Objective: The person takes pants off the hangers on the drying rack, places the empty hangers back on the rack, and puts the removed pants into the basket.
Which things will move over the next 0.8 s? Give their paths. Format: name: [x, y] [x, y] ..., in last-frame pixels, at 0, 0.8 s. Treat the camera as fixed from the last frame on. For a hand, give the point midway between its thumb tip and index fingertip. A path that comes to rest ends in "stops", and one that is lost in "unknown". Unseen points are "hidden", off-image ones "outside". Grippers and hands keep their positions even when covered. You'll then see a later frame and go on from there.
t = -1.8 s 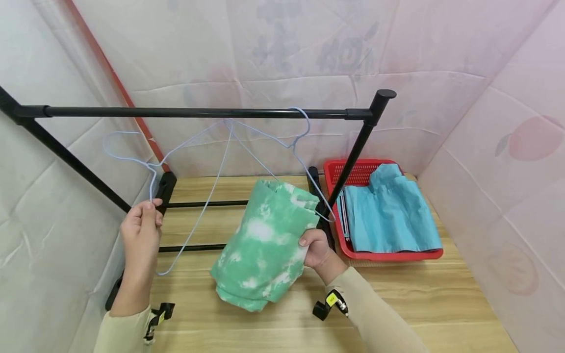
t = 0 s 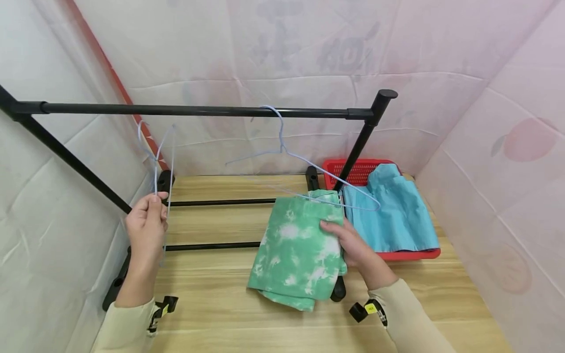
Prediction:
green tie-dye pants: [298, 250] [334, 247]
right hand: [325, 222] [349, 215]

